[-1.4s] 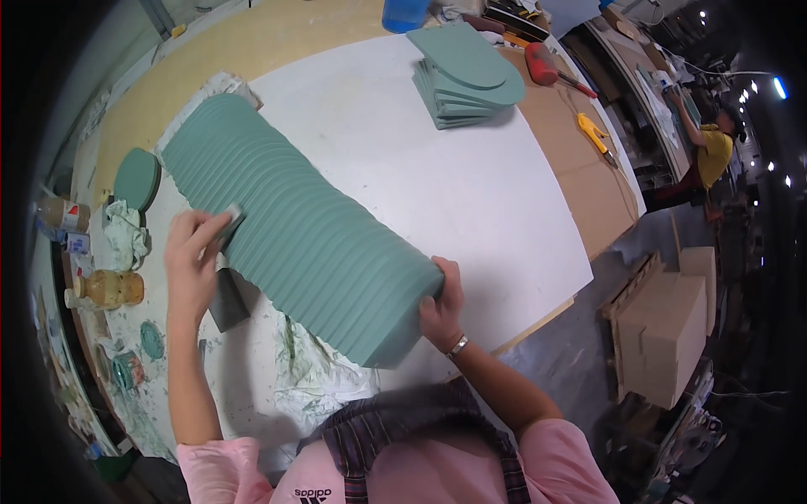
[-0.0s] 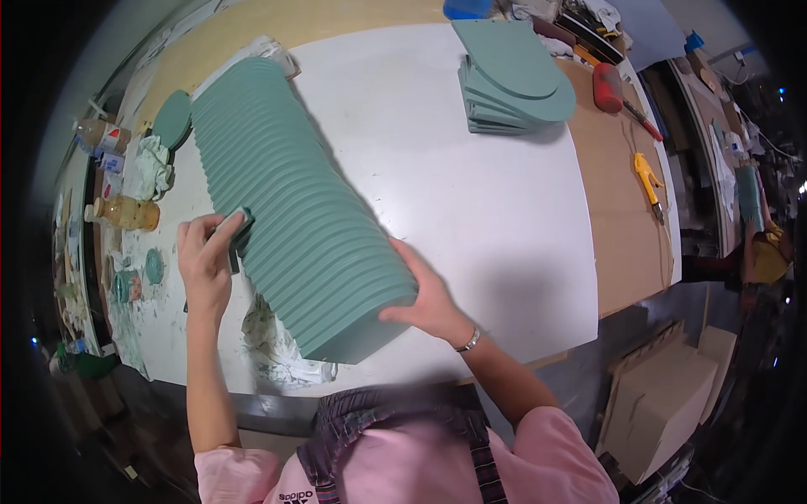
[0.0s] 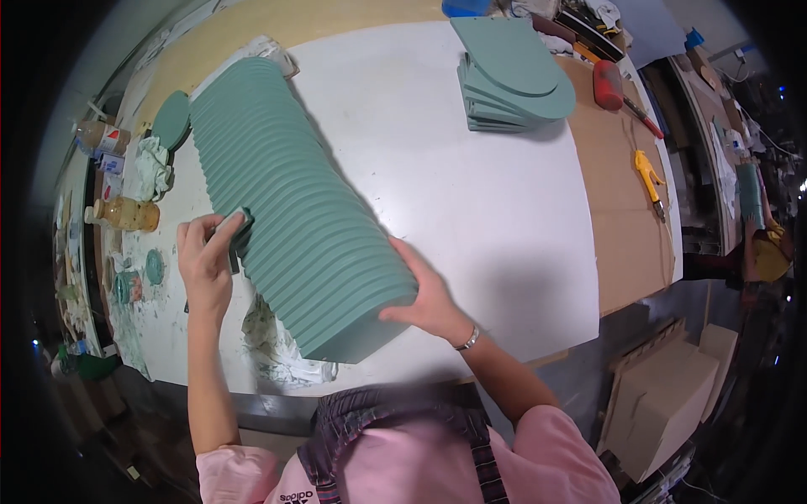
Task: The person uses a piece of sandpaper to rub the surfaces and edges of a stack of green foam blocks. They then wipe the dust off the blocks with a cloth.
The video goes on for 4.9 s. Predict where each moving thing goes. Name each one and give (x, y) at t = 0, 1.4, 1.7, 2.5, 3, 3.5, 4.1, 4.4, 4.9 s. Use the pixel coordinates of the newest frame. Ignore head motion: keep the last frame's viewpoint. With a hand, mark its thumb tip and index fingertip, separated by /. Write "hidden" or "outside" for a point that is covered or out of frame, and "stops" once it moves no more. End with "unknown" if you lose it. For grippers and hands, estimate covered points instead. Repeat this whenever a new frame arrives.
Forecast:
small green-coated sanding sponge: (240, 223) (267, 224) (287, 207) (266, 197) (287, 227) (297, 296) (234, 305) (230, 271) (208, 265)
left hand: (223, 242)/(241, 209) (244, 242)/(265, 213) (254, 226)/(277, 199) (245, 209)/(255, 185) (279, 242)/(293, 211) (274, 306)/(295, 286) (234, 319)/(234, 298) (228, 281)/(228, 258) (203, 269)/(200, 253)
right hand: (380, 314)/(396, 238) (378, 315)/(393, 236) (377, 315)/(391, 236) (380, 313)/(394, 237) (379, 314)/(393, 237) (378, 312)/(392, 235) (370, 311)/(384, 222) (370, 309)/(383, 222) (381, 289)/(390, 214)

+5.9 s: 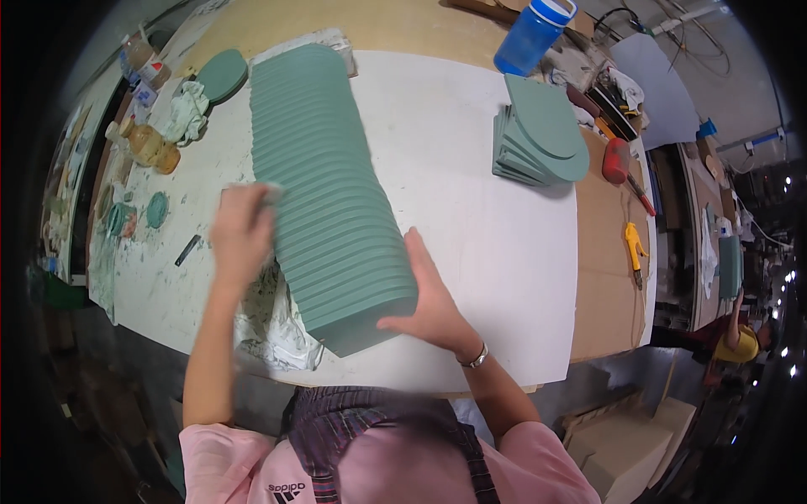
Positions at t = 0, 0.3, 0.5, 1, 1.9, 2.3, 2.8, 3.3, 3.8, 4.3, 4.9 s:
long stack of green arched blocks: (327, 199) (325, 198) (326, 198) (322, 196) (326, 192) (327, 192) (331, 192) (330, 190) (326, 185) stops
small green-coated sanding sponge: (271, 194) (292, 199) (278, 188) (287, 151) (329, 171) (316, 178) (289, 194) (286, 170) (309, 108) (295, 145) (343, 130)
left hand: (261, 208)/(261, 192) (271, 222)/(279, 205) (272, 205)/(273, 186) (274, 167)/(290, 153) (306, 168)/(326, 163) (291, 177)/(313, 170) (266, 194)/(289, 186) (270, 182)/(283, 163) (291, 115)/(310, 97) (278, 145)/(294, 134) (328, 127)/(344, 120)
right hand: (377, 322)/(411, 234) (370, 315)/(407, 240) (370, 313)/(409, 245) (377, 297)/(413, 248) (384, 299)/(416, 252) (382, 302)/(417, 253) (387, 302)/(422, 255) (386, 300)/(422, 255) (382, 306)/(419, 256) stops

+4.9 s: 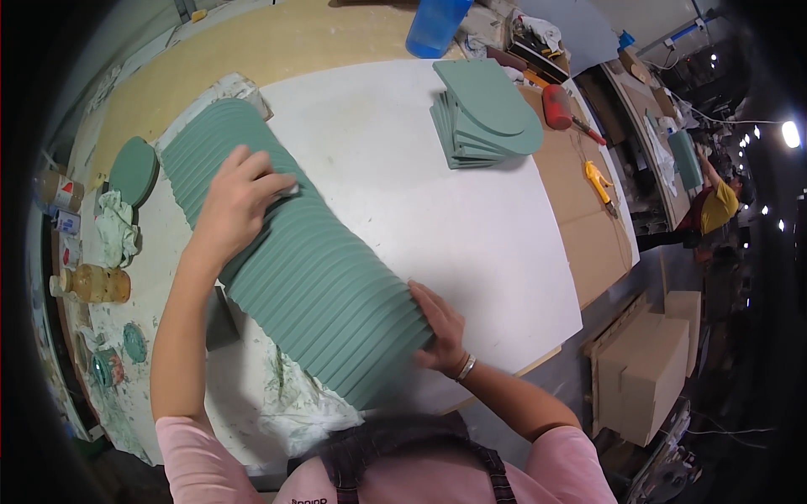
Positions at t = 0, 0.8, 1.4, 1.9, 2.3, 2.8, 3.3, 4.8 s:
small green-coated sanding sponge: (289, 190) (199, 273) (265, 205) (222, 276) (226, 257) (207, 294) (287, 411) (164, 407)
left hand: (271, 192)/(286, 179) (190, 288)/(196, 264) (248, 220)/(256, 197) (212, 294)/(211, 269) (217, 270)/(218, 248) (206, 309)/(202, 290) (276, 413)/(276, 387) (105, 362)/(103, 362)
right hand: (406, 354)/(416, 286) (408, 354)/(419, 285) (410, 345)/(420, 285) (411, 336)/(420, 281) (409, 302)/(405, 255) (445, 356)/(446, 335) (300, 410)/(285, 408) (166, 408)/(169, 406)

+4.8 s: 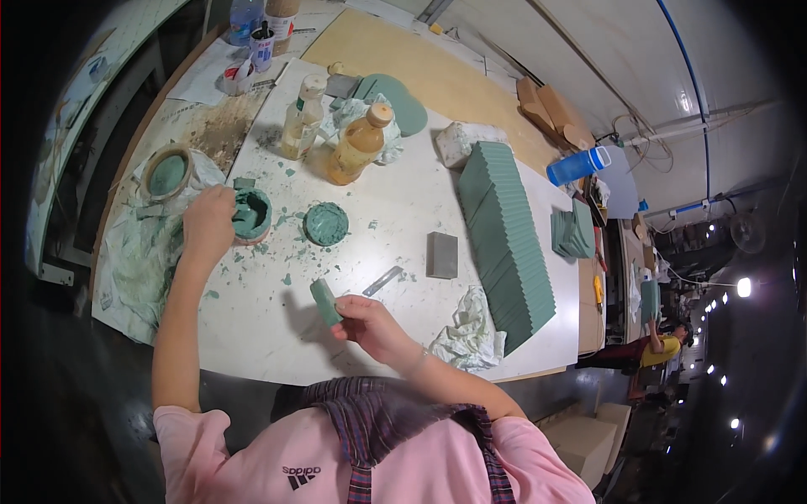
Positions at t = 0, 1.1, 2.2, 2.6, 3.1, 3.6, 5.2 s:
small green-coated sanding sponge: (325, 302) (270, 227) (268, 227) (268, 231) (295, 241) (320, 294) (310, 252)
green-coated putty spatula: (242, 209) (249, 224) (256, 227) (251, 223) (245, 209) (258, 210) (258, 210)
left hand: (227, 208)/(226, 205) (235, 246)/(236, 251) (243, 250)/(243, 256) (238, 247)/(239, 252) (217, 235)/(216, 232) (316, 296)/(327, 284) (214, 233)/(212, 226)
right hand: (339, 303)/(331, 304) (284, 224)/(276, 231) (283, 220)/(277, 231) (284, 225)/(279, 236) (313, 248)/(297, 246) (335, 300)/(319, 302) (327, 258)/(317, 262)

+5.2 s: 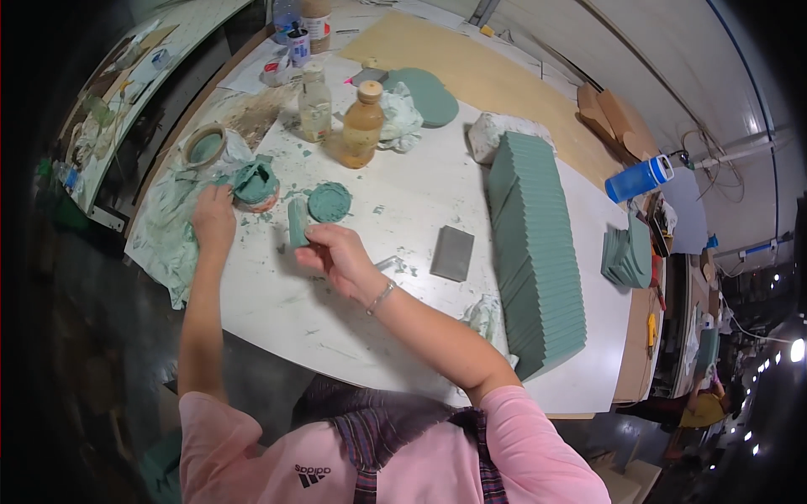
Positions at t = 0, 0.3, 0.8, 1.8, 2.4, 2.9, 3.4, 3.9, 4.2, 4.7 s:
small green-coated sanding sponge: (298, 223) (272, 193) (266, 195) (325, 243) (459, 256) (524, 231) (524, 221) (519, 211) (530, 216) (524, 221)
left hand: (230, 199)/(229, 193) (236, 210)/(236, 211) (245, 208)/(245, 209) (315, 249)/(333, 240) (455, 254)/(460, 244) (519, 236)/(527, 221) (517, 225)/(529, 212) (510, 218)/(523, 203) (522, 220)/(534, 207) (518, 224)/(528, 212)
right hand: (313, 231)/(305, 234) (284, 194)/(280, 201) (279, 193)/(274, 201) (343, 254)/(326, 257) (560, 368)/(566, 353) (571, 334)/(581, 324) (563, 334)/(575, 322) stops

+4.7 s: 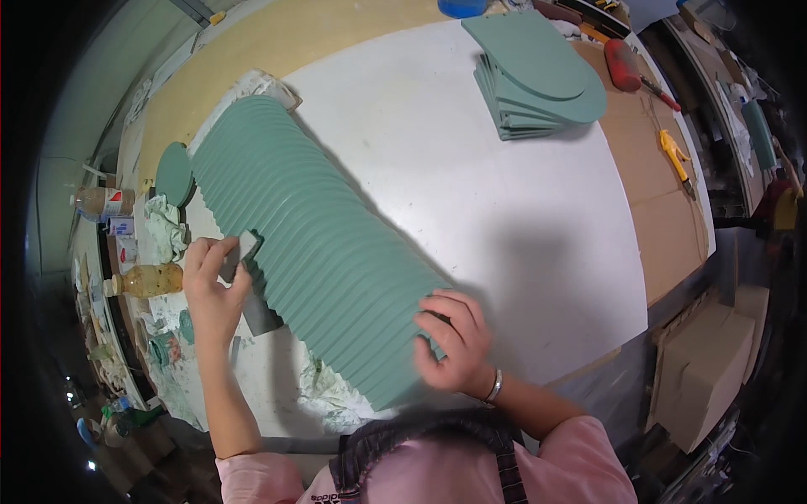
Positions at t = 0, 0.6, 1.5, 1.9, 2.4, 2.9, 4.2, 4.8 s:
small green-coated sanding sponge: (245, 249) (284, 228) (252, 243) (286, 227) (252, 263) (236, 250) (269, 182) (263, 163)
left hand: (240, 262)/(236, 238) (265, 251)/(261, 226) (252, 257)/(239, 234) (278, 245)/(269, 223) (245, 278)/(239, 259) (239, 259)/(232, 241) (255, 192)/(245, 178) (246, 184)/(251, 161)
right hand: (424, 333)/(420, 315) (425, 331)/(423, 313) (326, 278)/(321, 219) (355, 312)/(344, 249) (350, 499)/(292, 446) outside/(339, 477) (401, 348)/(413, 292) (408, 344)/(412, 297)

